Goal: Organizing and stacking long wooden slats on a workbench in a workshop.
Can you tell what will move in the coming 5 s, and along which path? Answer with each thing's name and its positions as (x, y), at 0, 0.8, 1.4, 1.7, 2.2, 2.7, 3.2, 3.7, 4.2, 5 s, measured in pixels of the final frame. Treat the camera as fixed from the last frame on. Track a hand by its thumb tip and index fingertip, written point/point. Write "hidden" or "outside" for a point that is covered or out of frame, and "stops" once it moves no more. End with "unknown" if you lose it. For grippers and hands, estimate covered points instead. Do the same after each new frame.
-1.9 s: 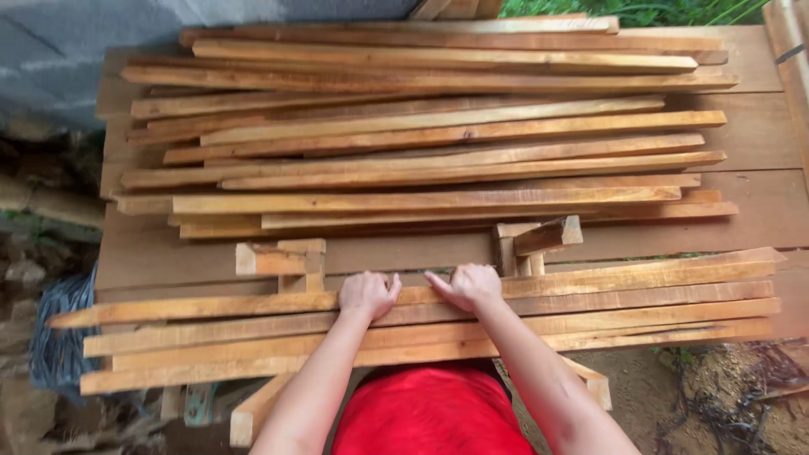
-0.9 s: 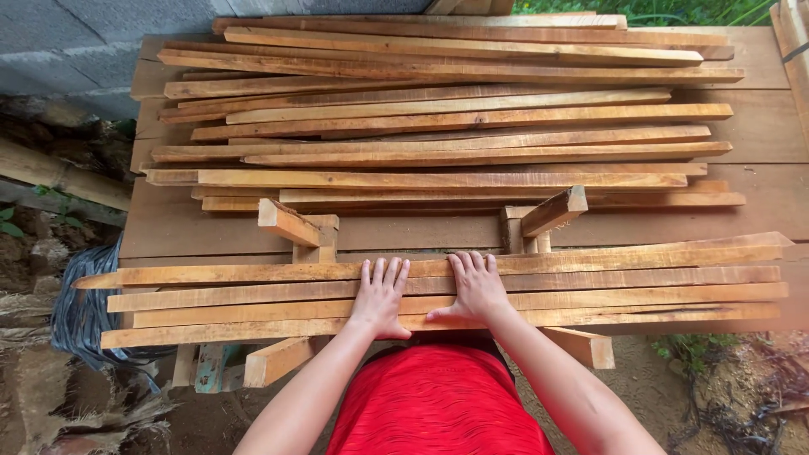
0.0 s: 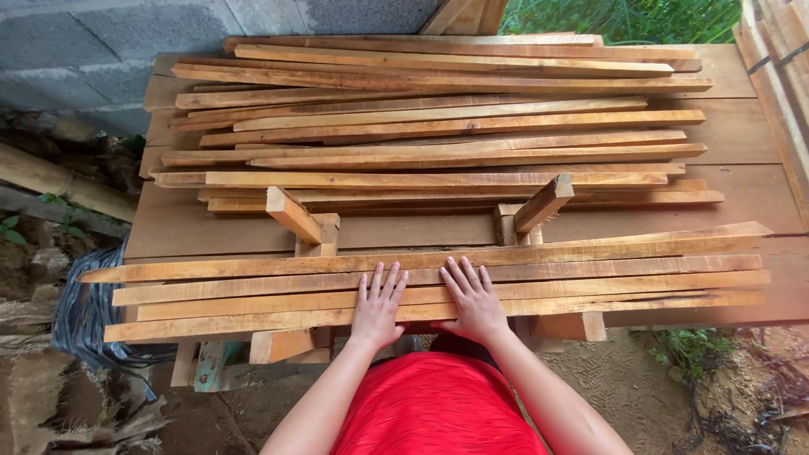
long wooden slat with pointed tip: (430, 260) (424, 261) (422, 258) (422, 259) (418, 263) (409, 267) (411, 289) (408, 241) (410, 252) (404, 254)
golden wooden slat: hidden hidden hidden (427, 294) (422, 296) (422, 296) (417, 301) (398, 260) stops
left hand: (404, 329)/(403, 271) (399, 266)/(381, 243) (406, 272)/(389, 255) (404, 307)/(391, 288) (390, 269)/(374, 259) (386, 277)/(376, 266) (390, 329)/(375, 294) (389, 269)/(376, 234) (383, 271)/(372, 247) (383, 267)/(371, 250)
right hand: (434, 326)/(445, 267) (442, 271)/(450, 247) (439, 266)/(446, 245) (441, 303)/(447, 283) (435, 267)/(453, 252) (434, 271)/(441, 263) (441, 325)/(446, 284) (432, 266)/(440, 228) (424, 261)/(438, 247) (420, 259)/(431, 243)

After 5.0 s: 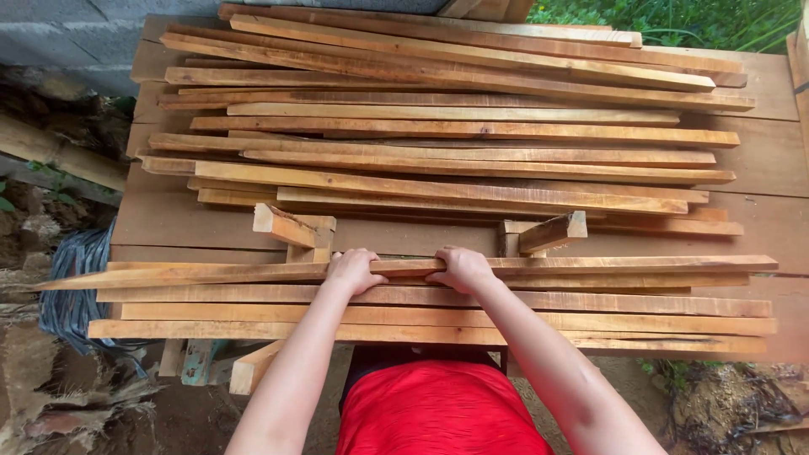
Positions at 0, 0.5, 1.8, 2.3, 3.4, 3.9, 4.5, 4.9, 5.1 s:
long wooden slat with pointed tip: (411, 267) (410, 267) (421, 282) (418, 279) (425, 279) (425, 279) (437, 252) stops
brownish rough-sawn wooden slat: (427, 297) (427, 297) (427, 297) (427, 297) (427, 297) (427, 297) (447, 272) (439, 271) (439, 271)
orange wooden slat: (436, 317) (436, 317) (436, 317) (436, 317) (436, 317) (436, 317) (455, 291) (446, 291) (446, 291)
pale yellow wooden slat: (423, 335) (423, 335) (423, 335) (423, 335) (433, 333) (431, 335) (440, 308) (432, 306) (432, 306)
left hand: (387, 281)/(377, 260) (396, 278)/(379, 261) (415, 330)/(387, 271) (409, 345)/(398, 277) (335, 336)/(341, 338) (323, 337)/(333, 339) (338, 298)/(337, 301) (408, 328)/(386, 265) (393, 324)/(389, 266)
right hand: (426, 279)/(440, 260) (427, 277)/(446, 263) (412, 285)/(450, 282) (412, 282)/(443, 283) (494, 338)/(489, 346) (508, 329)/(492, 338) (499, 306)/(489, 320) (430, 327)/(459, 281) (433, 329)/(462, 266)

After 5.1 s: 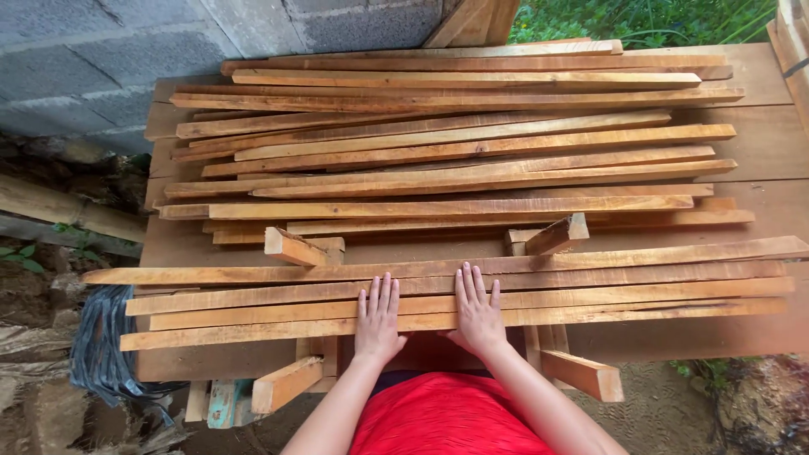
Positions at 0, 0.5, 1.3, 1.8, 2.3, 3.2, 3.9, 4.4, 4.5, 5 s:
long wooden slat with pointed tip: (440, 268) (440, 268) (440, 268) (440, 268) (440, 268) (440, 268) (570, 251) (525, 246) (507, 253) (507, 253)
brownish rough-sawn wooden slat: (449, 286) (449, 286) (449, 286) (449, 286) (449, 286) (449, 286) (449, 286) (457, 268) (447, 270) (471, 275)
left hand: (404, 336)/(393, 279) (408, 337)/(394, 279) (436, 315)/(402, 275) (527, 308)/(482, 267) (527, 306)/(483, 266) (659, 314)/(617, 243) (618, 315)/(602, 252) stops
right hand: (442, 336)/(462, 270) (439, 336)/(460, 268) (559, 302)/(568, 261) (608, 318)/(633, 275) (618, 314)/(643, 271) (776, 252)/(795, 238) (753, 241)/(764, 227) (696, 239)/(704, 229) (678, 243)/(684, 234) (763, 266)/(761, 259)

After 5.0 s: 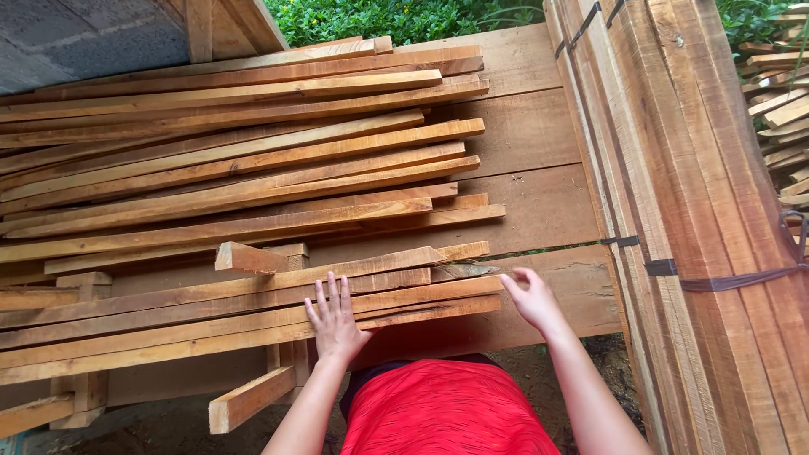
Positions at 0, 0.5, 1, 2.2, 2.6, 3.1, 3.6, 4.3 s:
orange wooden slat: (224, 326) (224, 325) (222, 325) (178, 336) stops
pale yellow wooden slat: (219, 344) (219, 344) (208, 345) (169, 357) stops
right hand: (502, 279)/(517, 269) (494, 286)/(510, 274) (485, 287)/(508, 273) (497, 292)/(500, 290) (448, 303)/(450, 296) (482, 292)/(480, 289) (505, 270)/(503, 265) (471, 269)/(471, 274)

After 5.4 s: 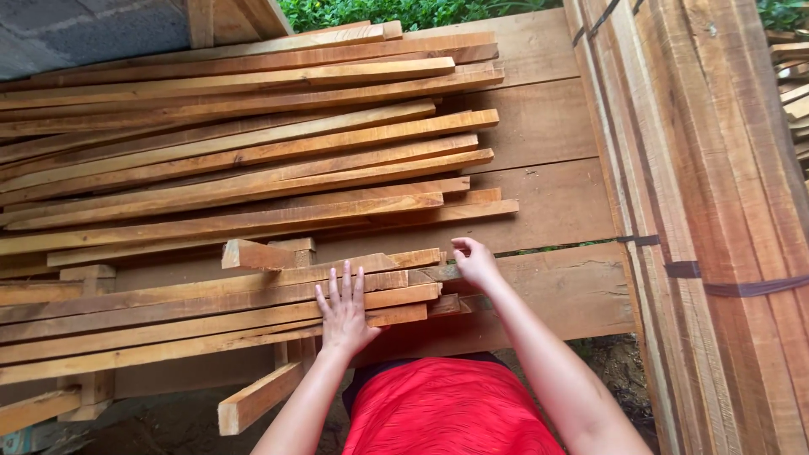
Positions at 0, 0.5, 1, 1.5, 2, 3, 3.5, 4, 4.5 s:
long wooden slat with pointed tip: (171, 293) (163, 274) (179, 273) (184, 288) stops
left hand: (381, 333)/(357, 268) (381, 328)/(364, 264) (403, 323)/(410, 263) (417, 326)/(423, 268) (418, 329)/(423, 271) (419, 328)/(424, 272) (422, 323)/(432, 273) stops
right hand: (453, 250)/(453, 241) (446, 258)/(441, 249) (474, 254)/(469, 245) (488, 266)/(489, 257) (481, 276)/(493, 250) (476, 293)/(492, 267) (484, 290)/(491, 267) (521, 278)/(496, 284) (514, 251)/(497, 273)

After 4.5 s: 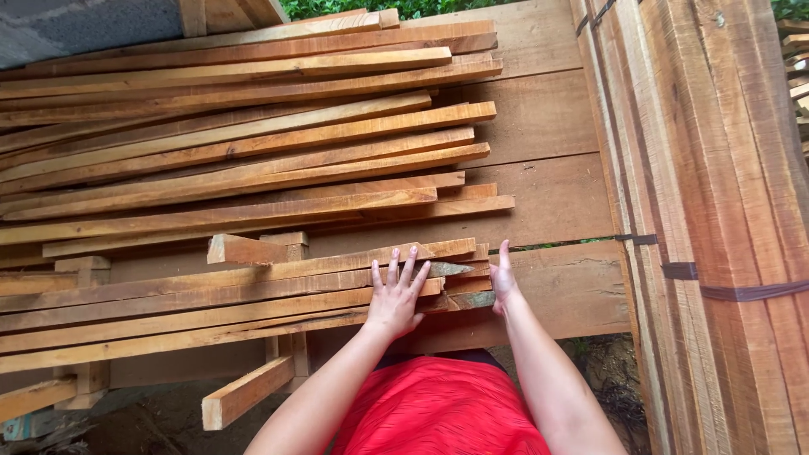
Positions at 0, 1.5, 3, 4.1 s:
long wooden slat with pointed tip: (180, 282) (203, 270) (189, 279) (189, 279)
left hand: (421, 319)/(427, 262) (454, 252)/(441, 243) (384, 300)/(341, 256) (364, 332)/(345, 262)
right hand: (510, 242)/(494, 265) (499, 210)/(462, 228) (469, 265)/(461, 269) (466, 270)/(462, 270)

